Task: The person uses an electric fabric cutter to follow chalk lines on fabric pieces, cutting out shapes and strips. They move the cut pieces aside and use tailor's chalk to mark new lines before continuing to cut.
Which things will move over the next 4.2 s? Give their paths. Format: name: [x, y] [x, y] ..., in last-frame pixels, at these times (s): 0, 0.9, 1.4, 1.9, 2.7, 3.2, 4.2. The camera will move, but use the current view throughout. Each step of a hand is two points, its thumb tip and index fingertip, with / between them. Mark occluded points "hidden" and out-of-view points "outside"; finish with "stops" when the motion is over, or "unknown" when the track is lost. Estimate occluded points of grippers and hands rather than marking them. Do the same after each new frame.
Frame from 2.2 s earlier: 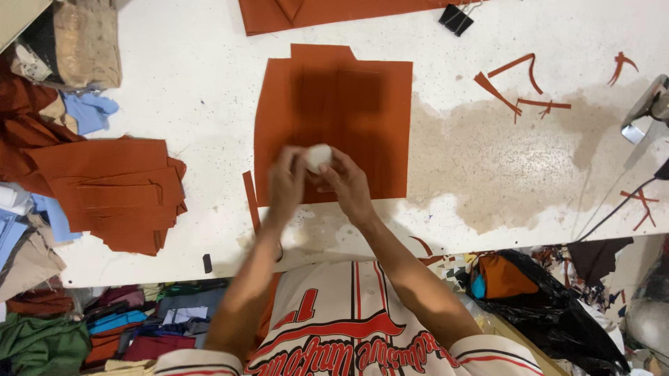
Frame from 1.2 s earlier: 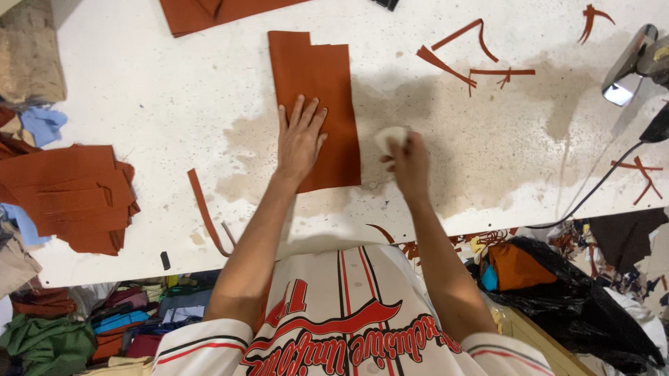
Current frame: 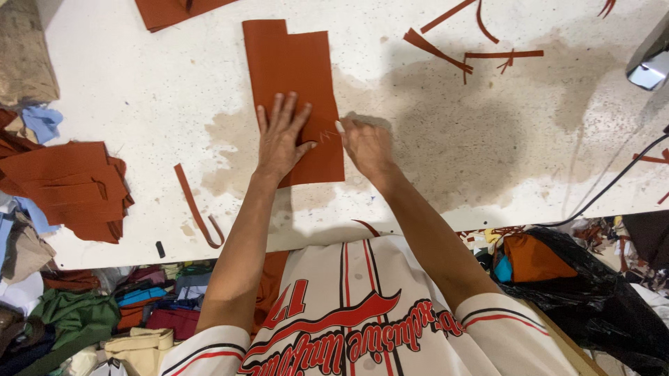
notched rust fabric panel: [295, 99] outside hidden hidden hidden hidden hidden
white tailor's chalk: [340, 126] [584, 82] [579, 76] stops
long chalk-marked rust fabric strip: [183, 9] [183, 9] [183, 9] outside outside outside outside
black binder clip: hidden outside outside outside [313, 18] [312, 10] outside
black binder clip: outside outside outside outside [388, 60] [499, 63] [569, 15]
bunch of thin rust fabric scraps: [465, 44] [465, 44] [465, 44] [465, 44] [465, 44] [450, 48] [430, 230]
left hand: [311, 145]/[306, 104] outside outside outside [280, 76]/[249, 57] [276, 68]/[235, 60] [394, 50]/[376, 15]
right hand: [346, 124]/[345, 118] [572, 40]/[583, 38] outside unknown

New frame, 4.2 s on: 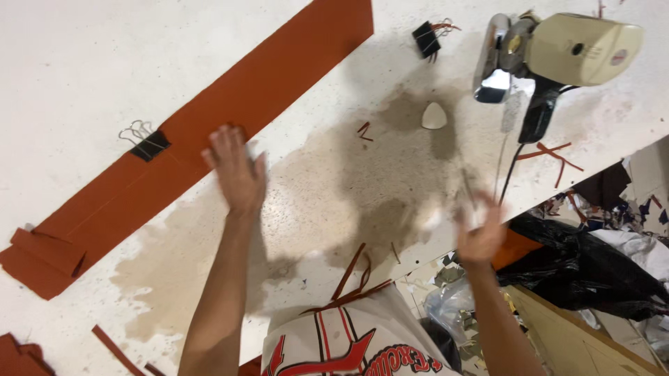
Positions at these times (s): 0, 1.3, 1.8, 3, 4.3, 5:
cream electric fabric cutter: [559, 52] [581, 80] [559, 124] [488, 93] [446, 95] hidden
long chalk-marked rust fabric strip: [199, 134] [287, 29] [255, 117] [343, 102] [325, 115] [303, 127]
black binder clip: [151, 145] [179, 111] [183, 140] hidden hidden hidden
left hand: [262, 154]/[233, 131] [386, 30]/[366, 2] [386, 99]/[388, 83] [363, 147]/[333, 132] [337, 159]/[309, 147] [308, 166]/[280, 159]
right hand: [455, 211]/[473, 198] [555, 113]/[557, 119] [553, 137]/[554, 135] [513, 73]/[489, 73] [464, 90]/[443, 80] unknown

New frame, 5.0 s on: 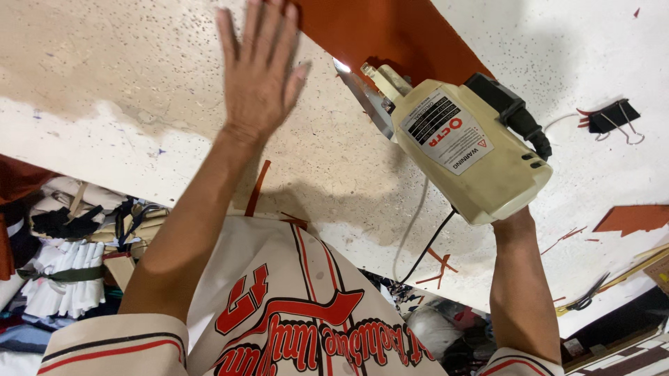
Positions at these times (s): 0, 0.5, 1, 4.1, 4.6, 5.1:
cream electric fabric cutter: hidden hidden hidden [357, 77] [358, 100] [369, 199]
long chalk-marked rust fabric strip: [371, 29] [347, 8] outside hidden hidden hidden
long thin rust fabric trimming: hidden hidden hidden hidden [229, 1] [266, 47]
left hand: [308, 59]/[291, 7] [282, 43]/outside outside unknown

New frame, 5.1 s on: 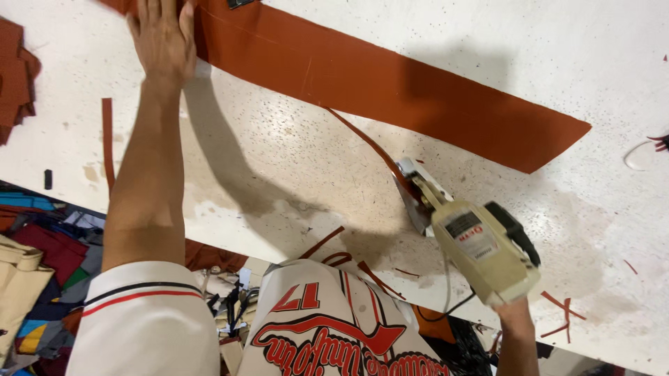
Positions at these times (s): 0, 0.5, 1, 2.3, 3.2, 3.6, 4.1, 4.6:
cream electric fabric cutter: [476, 242] [410, 277] [319, 211] [321, 111] [315, 191] [324, 245] [283, 269] [180, 211]
long chalk-marked rust fabric strip: hidden [322, 65] [310, 57] [276, 45] [194, 60] [199, 56] [186, 85] [175, 76]
black binder clip: hidden outside outside outside [236, 43] [247, 41] [209, 47] [195, 41]
long thin rust fabric trimming: [371, 143] [380, 155] [373, 162] stops
right hand: [477, 278]/[486, 252] [400, 298]/[404, 282] [323, 246]/[311, 226] [272, 126]/[271, 143] [279, 203]/[288, 213] [292, 261]/[305, 257] [263, 292]/[271, 278] [156, 240]/[165, 227]

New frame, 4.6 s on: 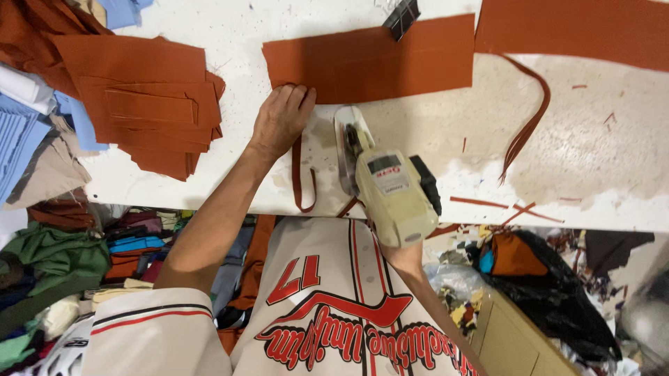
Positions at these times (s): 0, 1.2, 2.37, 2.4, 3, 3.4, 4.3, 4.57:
cream electric fabric cutter: [390, 190] [374, 117] [468, 239] [475, 240] [521, 232] [495, 201] [485, 186] [480, 174]
long chalk-marked rust fabric strip: [371, 61] [363, 51] [403, 59] [401, 60] [395, 102] [397, 113] [391, 117] [391, 116]
black binder clip: [401, 18] [390, 14] [403, 19] [402, 19] [415, 82] stops
left hand: [300, 109]/[310, 90] [298, 113]/[306, 93] [421, 118]/[433, 100] [430, 112]/[441, 94] [403, 161]/[413, 143] [403, 167]/[405, 146] [377, 134]/[359, 101] [370, 129]/[359, 99]
right hand: [375, 223]/[379, 209] [335, 149]/[351, 147] [435, 257]/[440, 257] [441, 258]/[447, 258] [512, 255]/[512, 237] [496, 237]/[501, 215] [480, 216]/[475, 205] [467, 205]/[467, 188]

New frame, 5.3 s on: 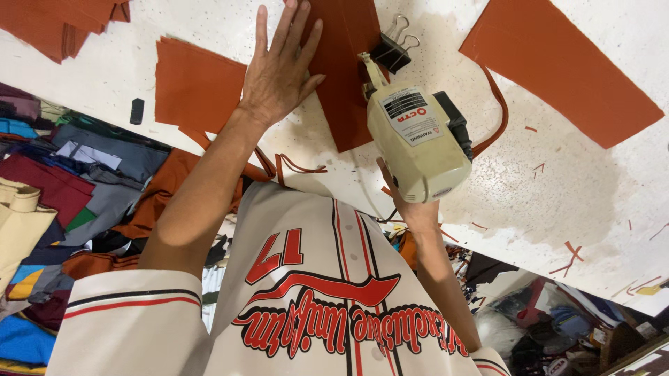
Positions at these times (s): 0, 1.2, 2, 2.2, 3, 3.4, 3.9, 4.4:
cream electric fabric cutter: [415, 136] outside outside outside [635, 213] [601, 318] [564, 348] [557, 311]
long chalk-marked rust fabric strip: [350, 68] [371, 67] stops
tapered rust fabric piece: [559, 68] [559, 68] [559, 68] [559, 68] [559, 68] [559, 68] [550, 98] [549, 91]
rectangular rust fabric piece: hidden [330, 67] outside outside outside hidden hidden hidden
long thin rust fabric trimming: [503, 115] [503, 115] [503, 115] [503, 115] [503, 115] [494, 134] [467, 157] [450, 198]
left hand: [326, 78]/[316, 24] [313, 45]/outside outside outside [350, 112]/[364, 95] [487, 149]/[511, 112] [458, 213]/[474, 189] [527, 144]/[543, 117]
right hand: [381, 169]/[392, 158] [344, 31]/outside outside outside [518, 209]/[529, 202] [543, 307]/[556, 306] [530, 338]/[533, 334] [527, 310]/[532, 308]

